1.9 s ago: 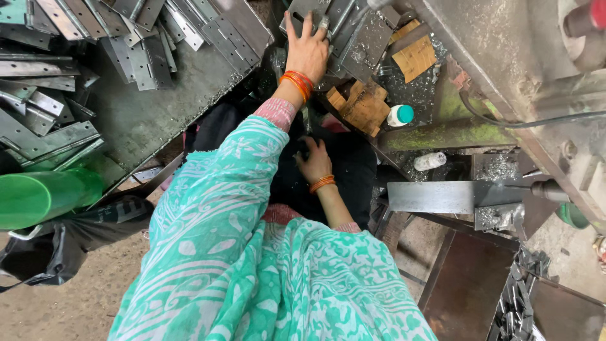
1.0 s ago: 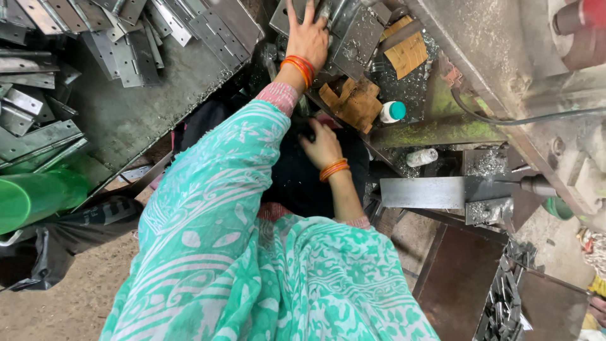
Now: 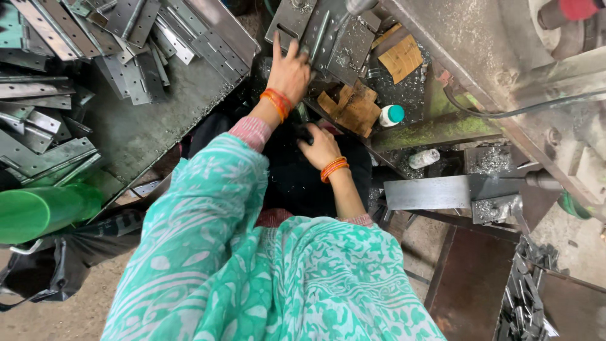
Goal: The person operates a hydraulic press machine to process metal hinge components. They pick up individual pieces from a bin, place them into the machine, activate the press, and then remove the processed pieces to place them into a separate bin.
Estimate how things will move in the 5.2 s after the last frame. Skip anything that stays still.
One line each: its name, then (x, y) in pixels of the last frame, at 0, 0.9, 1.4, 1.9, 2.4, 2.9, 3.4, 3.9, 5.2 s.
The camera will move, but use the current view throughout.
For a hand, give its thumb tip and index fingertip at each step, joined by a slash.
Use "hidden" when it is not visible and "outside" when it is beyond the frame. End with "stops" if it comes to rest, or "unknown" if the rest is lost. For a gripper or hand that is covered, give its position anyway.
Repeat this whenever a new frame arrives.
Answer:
steel butt hinge: (322, 38) (353, 66) (324, 52) (324, 40) (324, 38) (329, 27) (336, 18) (332, 14) (338, 1)
steel butt hinge: (144, 77) (144, 77) (144, 77) (144, 77) (144, 77) (144, 77) (144, 77) (144, 77) (123, 75)
metal lever with black grip: (303, 131) (325, 143) (325, 143) (304, 136) (303, 131) (299, 148) (300, 149) (303, 131) (298, 136)
left hand: (309, 72)/(303, 67) (325, 58)/(328, 51) (312, 88)/(306, 69) (308, 70)/(305, 59) (307, 64)/(304, 61) (312, 58)/(312, 51) (322, 45)/(323, 40) (318, 43)/(316, 40) (156, 91)/(125, 84)
right hand: (300, 141)/(306, 124) (371, 84)/(376, 79) (321, 95)/(324, 77) (296, 152)/(302, 132) (301, 147)/(307, 129) (293, 159)/(297, 143) (291, 158)/(296, 143) (301, 143)/(307, 127) (294, 141)/(296, 128)

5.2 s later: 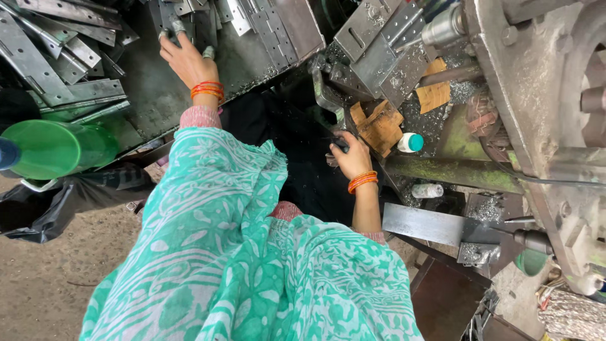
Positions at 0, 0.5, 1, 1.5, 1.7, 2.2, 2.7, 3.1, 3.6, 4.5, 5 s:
steel butt hinge: (194, 28) (214, 61) (392, 61) (396, 56) (400, 53) (393, 54) (399, 48) (400, 43) (400, 41) (404, 45) (408, 39)
left hand: (209, 52)/(182, 35) (221, 78)/(207, 63) (362, 97)/(370, 80) (366, 92)/(384, 75) (365, 94)/(386, 74) (370, 74)/(366, 70) (376, 68)/(376, 63) (377, 59)/(377, 56) (374, 59)/(377, 55) (378, 66)/(378, 61) (381, 65)/(381, 58)
right hand: (332, 145)/(337, 134) (334, 144)/(339, 132) (336, 146)/(346, 133) (335, 149)/(346, 134) (326, 156)/(335, 141) (335, 148)/(345, 134) (323, 158)/(332, 144) (327, 153)/(336, 138) (334, 144)/(346, 129) (336, 149)/(346, 136) (319, 158)/(326, 145)

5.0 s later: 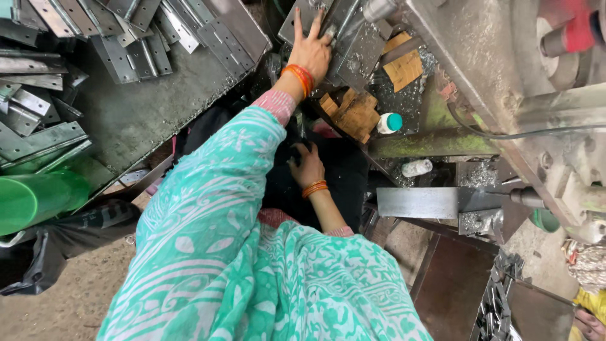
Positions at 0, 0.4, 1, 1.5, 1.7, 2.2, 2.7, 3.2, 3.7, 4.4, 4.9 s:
steel butt hinge: (345, 23) (340, 17) (341, 26) (325, 60) (324, 67) (341, 76) (326, 55) (330, 47) (326, 49) (328, 42) (334, 39)
metal lever with black grip: (298, 149) (299, 142) (304, 137) (305, 139) (308, 139) (318, 147) (318, 147) (301, 153) (303, 140) (300, 143) (297, 154)
left hand: (328, 54)/(328, 47) (327, 43)/(324, 38) (324, 52)/(324, 44) (305, 92)/(304, 84) (309, 90)/(308, 84) (320, 61)/(324, 49) (311, 88)/(307, 76) (308, 79)/(306, 69) (309, 70)/(305, 68) (314, 64)/(307, 63) (312, 64)/(311, 60)
right hand: (291, 161)/(295, 146) (293, 153)/(297, 138) (298, 148)/(302, 134) (298, 149)/(304, 131) (304, 139)/(315, 117) (359, 90)/(361, 91) (318, 97)/(323, 77) (288, 166)/(294, 148) (293, 156)/(303, 135) (292, 156)/(298, 140) (287, 165)/(293, 147)

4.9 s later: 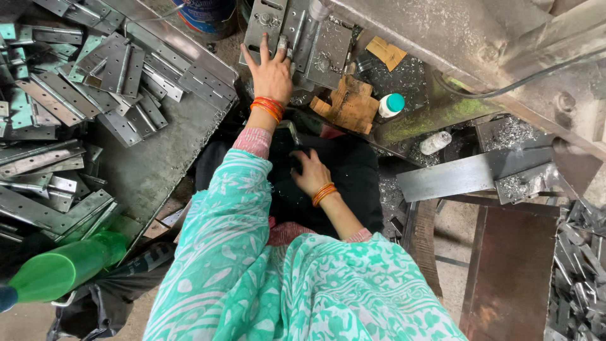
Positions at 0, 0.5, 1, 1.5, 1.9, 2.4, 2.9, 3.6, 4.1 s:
steel butt hinge: (298, 36) (301, 26) (293, 25) (296, 22) (295, 18) (299, 18) (299, 18) (299, 18) hidden
steel butt hinge: (207, 87) (207, 87) (207, 87) (207, 87) (207, 87) (196, 86) (200, 88) (293, 65) (293, 38)
metal lever with black grip: (297, 157) (296, 160) (291, 144) (295, 143) (294, 158) (291, 148) (296, 144) (297, 148) (295, 134)
left hand: (286, 68)/(284, 64) (291, 54)/(290, 52) (289, 47)/(287, 40) (286, 44)/(284, 41) (291, 36)/(286, 36) (206, 96)/(189, 93) (205, 92)/(178, 94) (299, 112)/(288, 89) (292, 78)/(292, 61)
right hand: (292, 170)/(293, 152) (290, 169)/(290, 155) (289, 158)/(290, 141) (290, 155)/(291, 138) (289, 168)/(289, 154) (289, 160)/(288, 146) (291, 155)/(292, 142) (292, 157)/(293, 142) (290, 143)/(293, 128)

